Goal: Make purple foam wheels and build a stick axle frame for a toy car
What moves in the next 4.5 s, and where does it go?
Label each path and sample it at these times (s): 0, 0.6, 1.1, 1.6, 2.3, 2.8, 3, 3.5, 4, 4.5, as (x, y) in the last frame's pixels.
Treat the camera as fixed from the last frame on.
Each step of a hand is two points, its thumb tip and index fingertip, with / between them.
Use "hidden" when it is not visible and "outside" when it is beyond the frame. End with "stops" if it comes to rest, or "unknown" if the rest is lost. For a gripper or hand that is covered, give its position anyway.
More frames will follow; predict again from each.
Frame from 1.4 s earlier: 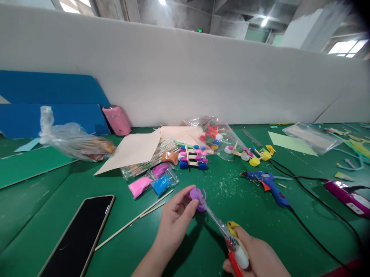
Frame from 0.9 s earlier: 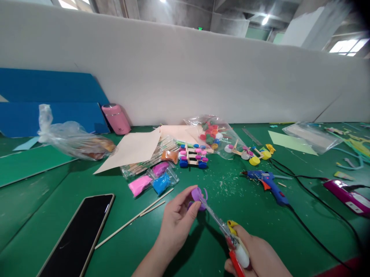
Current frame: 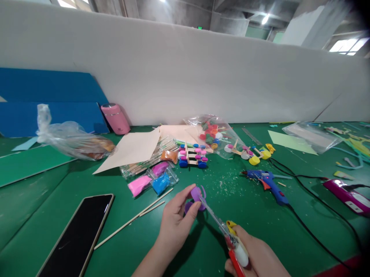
right hand: (229, 263)/(229, 249) (232, 263)/(234, 255) (229, 265)/(229, 254) (225, 261)/(229, 252) (225, 260)/(232, 255) (218, 230)/(226, 254) (221, 245)/(226, 257) (226, 261)/(230, 249) (227, 255)/(232, 250) (227, 253)/(233, 260)

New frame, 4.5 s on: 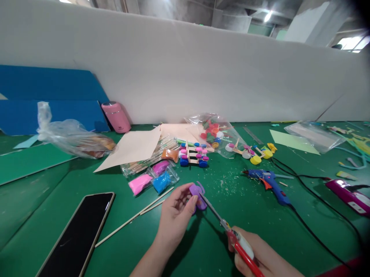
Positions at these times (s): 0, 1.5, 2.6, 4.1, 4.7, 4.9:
left hand: (198, 196)/(196, 187) (198, 204)/(195, 188) stops
right hand: (228, 253)/(234, 259) (227, 251)/(234, 243) (229, 255)/(233, 245) (233, 254)/(237, 246) stops

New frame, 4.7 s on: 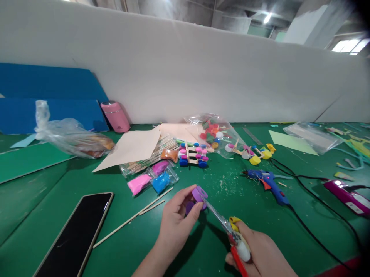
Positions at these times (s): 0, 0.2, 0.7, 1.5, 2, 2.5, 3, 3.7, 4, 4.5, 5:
right hand: (231, 254)/(234, 247) (231, 252)/(235, 246) (228, 255)/(233, 246) (227, 254)/(234, 245) (231, 252)/(236, 243) (230, 250)/(233, 237) (234, 252)/(239, 243) stops

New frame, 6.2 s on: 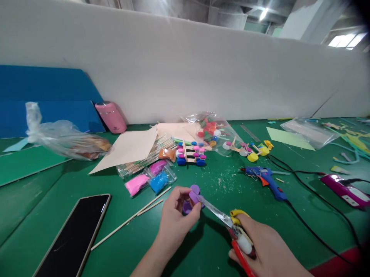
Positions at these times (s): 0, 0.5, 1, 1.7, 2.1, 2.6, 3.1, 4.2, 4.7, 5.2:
scissors with red and yellow handles: (235, 229) (235, 227) (235, 226) (236, 229) (236, 226) (235, 225) (236, 226) (240, 215) (237, 224) (237, 224)
right hand: (233, 248)/(237, 237) (232, 246)/(239, 235) (229, 242)/(238, 235) (234, 249)/(241, 241) (232, 243)/(240, 236) (231, 240)/(239, 235) (233, 245)/(241, 237) (232, 226)/(243, 226) (235, 244)/(242, 234) (232, 241)/(241, 232)

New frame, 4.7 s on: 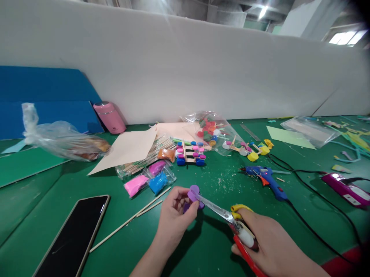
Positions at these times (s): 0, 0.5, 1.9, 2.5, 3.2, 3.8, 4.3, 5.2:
scissors with red and yellow handles: (237, 225) (236, 225) (244, 204) (246, 200) (240, 205) (243, 206) (236, 195) (238, 196)
purple bottle cap: (193, 195) (194, 198) (187, 199) (164, 191) (189, 227) stops
thin purple plastic ring: hidden hidden hidden (187, 201) (186, 201) (179, 188) (179, 192) hidden
left hand: (199, 202)/(195, 196) (200, 205)/(197, 196) (186, 201)/(191, 193) (166, 193)/(167, 183) (179, 215)/(183, 207) (173, 198)/(178, 196) (177, 191)/(179, 195) (188, 221)/(193, 219)
right hand: (235, 245)/(242, 235) (232, 242)/(241, 233) (239, 212)/(244, 207) (242, 208)/(242, 196) (244, 214)/(244, 197) (246, 212)/(244, 196) (237, 200)/(238, 186) (207, 181)/(206, 175)

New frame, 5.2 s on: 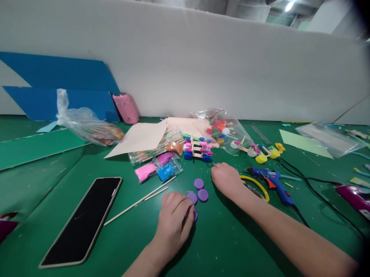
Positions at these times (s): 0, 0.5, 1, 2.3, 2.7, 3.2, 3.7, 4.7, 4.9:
scissors with red and yellow handles: (245, 187) (245, 187) (245, 187) (245, 187) (245, 187) (245, 187) (245, 187) (231, 183) (233, 184)
left hand: (191, 208)/(197, 207) (193, 206)/(197, 207) (194, 208)/(198, 210) outside (235, 244)/(237, 243) (227, 241)/(227, 240) (218, 225)/(224, 221) (186, 191)/(193, 181) (186, 190)/(191, 184)
right hand: (212, 176)/(211, 170) (218, 176)/(219, 173) (216, 175)/(216, 170) (229, 177)/(225, 173) (220, 175)/(222, 176) (224, 182)/(226, 187) (273, 227)/(261, 215) (222, 185)/(215, 176) (207, 191)/(198, 181)

